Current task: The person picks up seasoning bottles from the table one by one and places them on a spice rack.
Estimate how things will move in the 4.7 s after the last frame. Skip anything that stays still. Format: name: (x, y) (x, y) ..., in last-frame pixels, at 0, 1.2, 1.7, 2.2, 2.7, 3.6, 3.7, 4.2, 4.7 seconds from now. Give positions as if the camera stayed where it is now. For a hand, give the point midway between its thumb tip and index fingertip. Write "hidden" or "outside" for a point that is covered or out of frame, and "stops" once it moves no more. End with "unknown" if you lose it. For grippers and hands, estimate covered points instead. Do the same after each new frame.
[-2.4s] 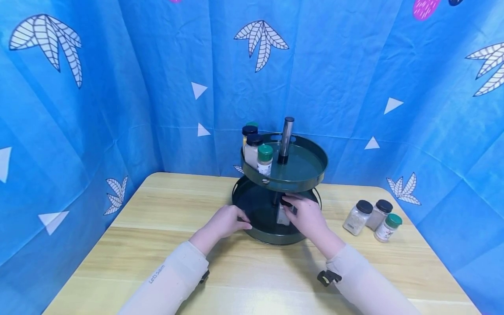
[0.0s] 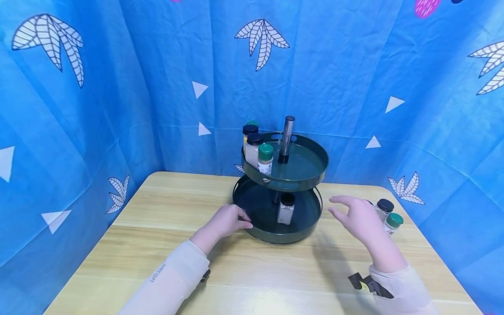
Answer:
right hand: (327, 204) (350, 204) (356, 205) stops

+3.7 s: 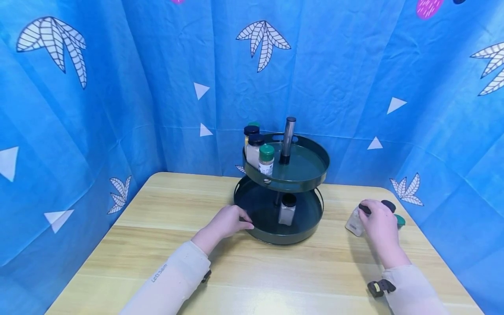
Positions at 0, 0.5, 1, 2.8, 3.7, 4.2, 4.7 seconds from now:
black-capped clear jar of whitish seasoning: (358, 220) (358, 220) (356, 221) (335, 209) (316, 207) (310, 207) (305, 210)
right hand: (359, 207) (359, 207) (357, 207) (336, 196) (318, 195) (312, 196) (307, 202)

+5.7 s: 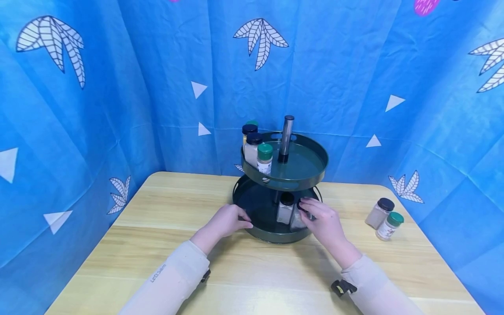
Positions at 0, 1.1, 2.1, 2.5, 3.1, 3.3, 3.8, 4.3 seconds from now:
right hand: (298, 209) (299, 210) (319, 206) (335, 204) (358, 206) (364, 206) (383, 208) (389, 214)

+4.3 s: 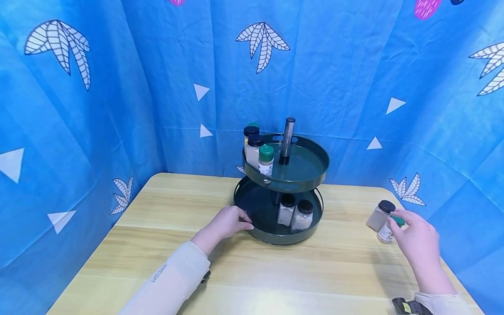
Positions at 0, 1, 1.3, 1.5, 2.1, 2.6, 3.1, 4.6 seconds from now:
small green-capped seasoning bottle: (389, 230) (389, 231) (388, 231) (388, 230) (387, 231) (385, 235) (380, 232) (349, 217)
right hand: (390, 216) (390, 221) (390, 221) (391, 220) (390, 221) (386, 222) (381, 218) (351, 207)

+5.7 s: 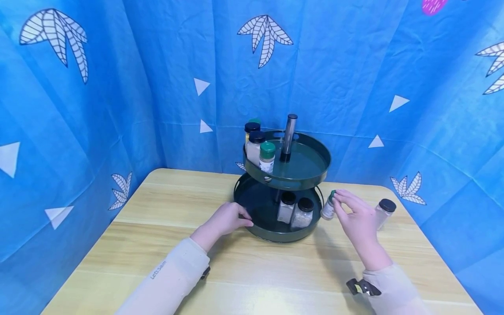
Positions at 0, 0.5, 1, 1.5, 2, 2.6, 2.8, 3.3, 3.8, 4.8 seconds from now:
small green-capped seasoning bottle: (330, 206) (322, 204) (319, 204) (317, 208) stops
right hand: (333, 197) (326, 195) (321, 196) (316, 201) (313, 205) (314, 205) (317, 204) (321, 205) (330, 205) (345, 203)

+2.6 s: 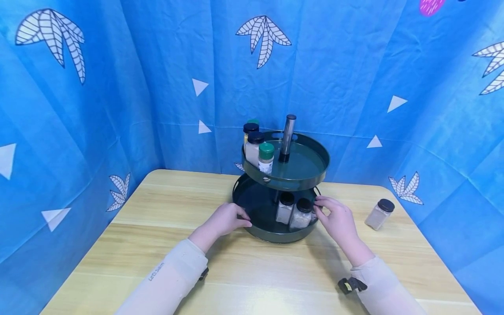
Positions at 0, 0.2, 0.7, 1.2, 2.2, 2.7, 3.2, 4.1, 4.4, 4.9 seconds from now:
right hand: (313, 205) (315, 205) (320, 205) (329, 205) (344, 203) (352, 202) (360, 203) (376, 202) (379, 203) (380, 204)

